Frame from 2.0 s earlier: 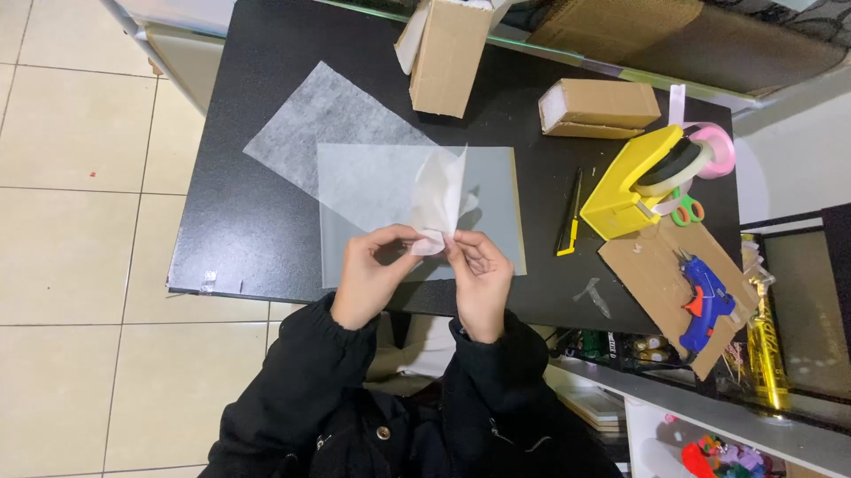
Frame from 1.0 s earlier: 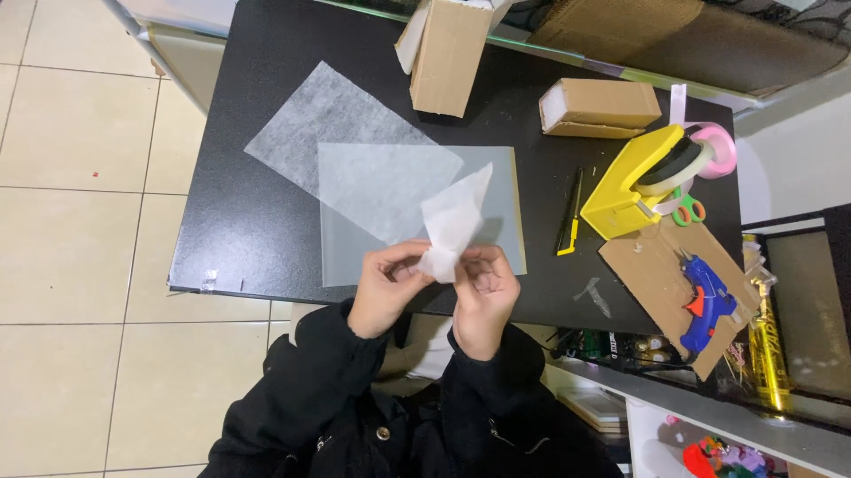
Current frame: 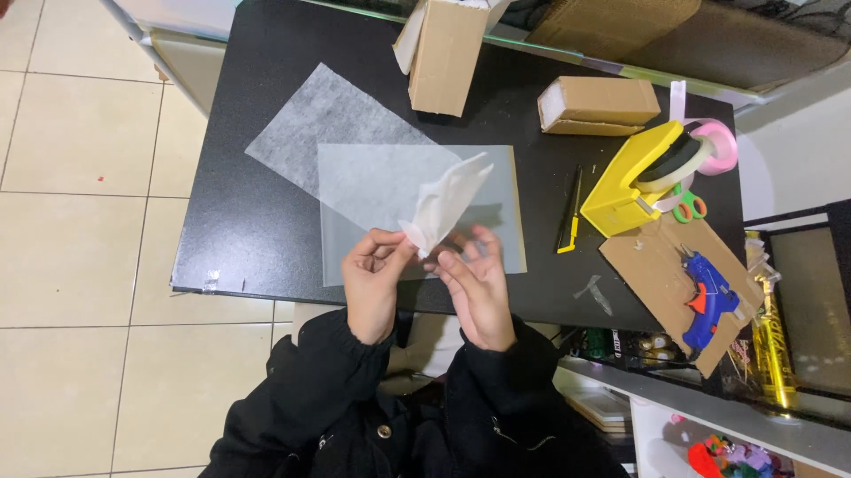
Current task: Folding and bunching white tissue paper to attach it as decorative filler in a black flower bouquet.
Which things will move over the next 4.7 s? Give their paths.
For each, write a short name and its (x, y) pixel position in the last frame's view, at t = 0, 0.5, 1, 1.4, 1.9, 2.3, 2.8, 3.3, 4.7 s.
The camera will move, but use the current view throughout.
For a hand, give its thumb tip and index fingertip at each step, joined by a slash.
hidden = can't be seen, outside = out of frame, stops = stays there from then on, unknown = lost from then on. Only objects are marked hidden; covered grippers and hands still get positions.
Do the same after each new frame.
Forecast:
white tissue paper sheet: (444, 206) (464, 207) (454, 211) (463, 207) (447, 216) (451, 223) (477, 266) (441, 219) (427, 247)
left hand: (411, 242)/(407, 237) (445, 257)/(426, 224) (442, 259)/(417, 225) (434, 251)/(440, 243) (430, 252)/(424, 242) (434, 253)/(424, 220) (424, 255)/(433, 250) (416, 258)/(423, 258) (397, 276)/(411, 281)
right hand: (442, 257)/(471, 228) (455, 241)/(450, 245) (456, 237)/(453, 240) (452, 243)/(452, 241) (449, 245)/(447, 241) (448, 248)/(449, 243) (419, 259)/(426, 235) (591, 225)/(590, 194) (594, 183)/(593, 181)

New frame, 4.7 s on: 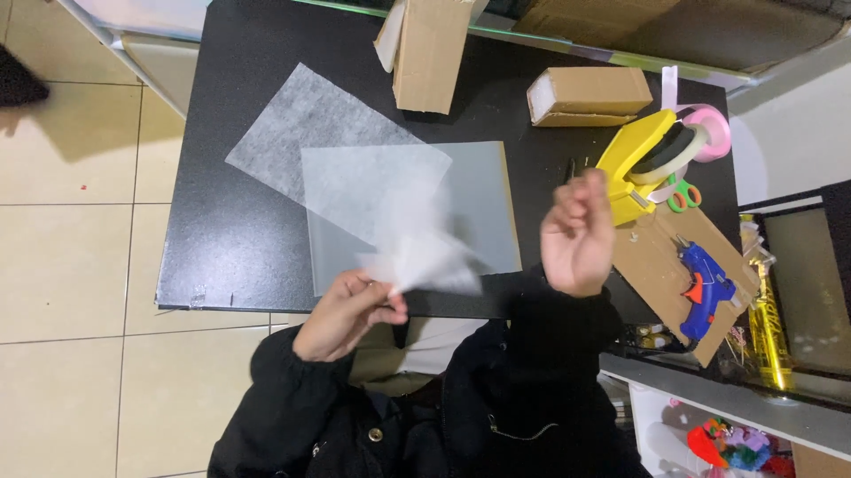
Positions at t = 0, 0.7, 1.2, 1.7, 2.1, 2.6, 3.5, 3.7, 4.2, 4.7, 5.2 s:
white tissue paper sheet: (423, 252) (494, 256) (482, 232) (472, 278) (468, 254) (442, 226) (428, 266) (423, 256) (436, 275) (429, 211) (428, 236)
left hand: (393, 283)/(408, 288) (441, 284)/(446, 275) (432, 273)/(430, 269) (434, 289)/(427, 289) (431, 285)/(432, 286) (416, 270)/(407, 271) (426, 280)/(423, 273) (423, 286)/(410, 274) (429, 290)/(425, 269) (389, 252)/(397, 257) (434, 266)/(421, 252)
right hand: (592, 183)/(592, 181) (514, 237)/(494, 238) (427, 292)/(442, 248) (430, 285)/(450, 256) (436, 282)/(459, 268) (454, 268)/(471, 221) (439, 271)/(440, 281) (447, 273)/(452, 266) (452, 276)/(465, 262) (498, 242)/(499, 248) (439, 273)/(459, 247)

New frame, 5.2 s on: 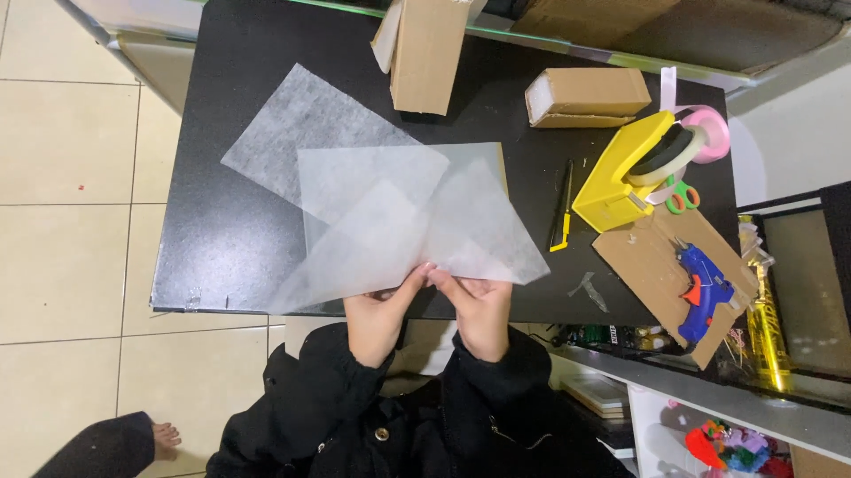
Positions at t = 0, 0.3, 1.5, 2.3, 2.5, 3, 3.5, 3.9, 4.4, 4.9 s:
white tissue paper sheet: (423, 239) (431, 232) (442, 237) (426, 257) (437, 266) (425, 225) (428, 240) (419, 231) (424, 245) (438, 237)
left hand: (429, 269)/(415, 255) (435, 268)/(419, 255) (431, 284)/(421, 279) (408, 286)/(414, 256) (409, 286)/(415, 260) (432, 265)/(421, 260) (427, 278)/(411, 249) (421, 270)/(413, 248) (426, 284)/(421, 267) (433, 279)/(430, 274)
right hand: (435, 276)/(455, 249) (438, 273)/(448, 259) (439, 282)/(444, 268) (438, 283)/(447, 273) (438, 280)/(449, 268) (447, 267)/(440, 265) (435, 276)/(449, 259) (428, 274)/(436, 268) (433, 275)/(440, 265) (449, 267)/(457, 247)

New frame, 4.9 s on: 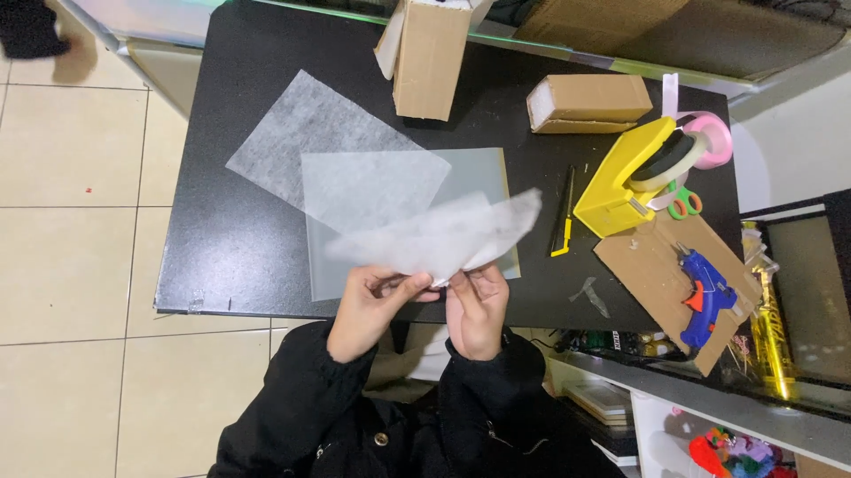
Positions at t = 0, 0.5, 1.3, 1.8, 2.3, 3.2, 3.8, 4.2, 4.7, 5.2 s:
white tissue paper sheet: (439, 239) (463, 267) (451, 252) (470, 262) (481, 283) (469, 256) (476, 259) (473, 260) (475, 289) (479, 281)
left hand: (433, 281)/(430, 277) (427, 277)/(432, 269) (421, 281)/(423, 276) (434, 307)/(440, 314) (435, 300)/(439, 295) (421, 278)/(424, 269) (429, 284)/(434, 281) (434, 286)/(433, 274) (434, 293)/(437, 278) (439, 296)/(441, 279)
right hand: (449, 270)/(457, 249) (445, 270)/(477, 242) (431, 276)/(436, 263) (415, 306)/(413, 256) (508, 240)/(525, 230) (429, 269)/(431, 282) (431, 275)/(439, 252) (431, 270)/(432, 255) (408, 303)/(401, 269) (514, 225)/(527, 222)

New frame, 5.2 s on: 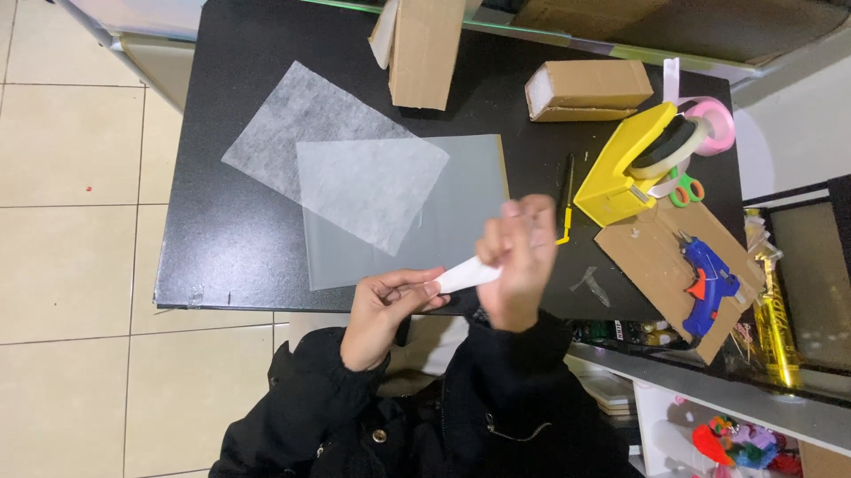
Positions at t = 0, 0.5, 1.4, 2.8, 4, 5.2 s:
white tissue paper sheet: (476, 271) (444, 221) outside outside outside outside
tall cardboard box stand: (425, 53) (425, 53) (425, 53) (425, 53) (425, 53) (401, 81)
left hand: (437, 286)/(439, 269) (413, 257)/(411, 242) (432, 30)/(426, 30) outside/(417, 20) outside/(399, 12) (408, 32)/outside
right hand: (511, 214)/(524, 210) (411, 275)/(420, 249) (435, 15)/(444, 1) (443, 0)/(446, 1) (446, 4)/(471, 13) (430, 33)/(440, 8)

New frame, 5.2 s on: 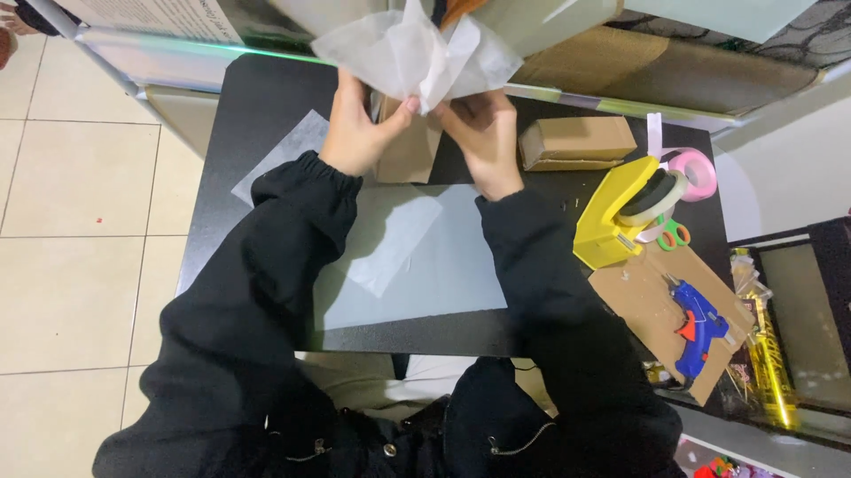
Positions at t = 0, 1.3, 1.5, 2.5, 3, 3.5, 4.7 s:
white tissue paper sheet: (419, 56) (405, 125) (400, 126) (392, 131) (394, 150) (394, 137) (406, 142)
tall cardboard box stand: (408, 146) (399, 204) (401, 203) (396, 207) (396, 197) (390, 211) (393, 207)
wrapped black flower bouquet: (445, 11) (390, 96) (391, 93) (398, 91) (400, 101) (391, 116) (367, 114)
left hand: (414, 100)/(376, 47) (405, 163)/(362, 109) (403, 162)/(362, 110) (412, 170)/(373, 113) (404, 176)/(380, 142) (403, 171)/(384, 120) (400, 174)/(379, 127)
right hand: (434, 103)/(443, 82) (417, 173)/(427, 168) (422, 164)/(432, 155) (409, 167)/(454, 121) (427, 169)/(458, 136) (492, 122)/(508, 116) unknown

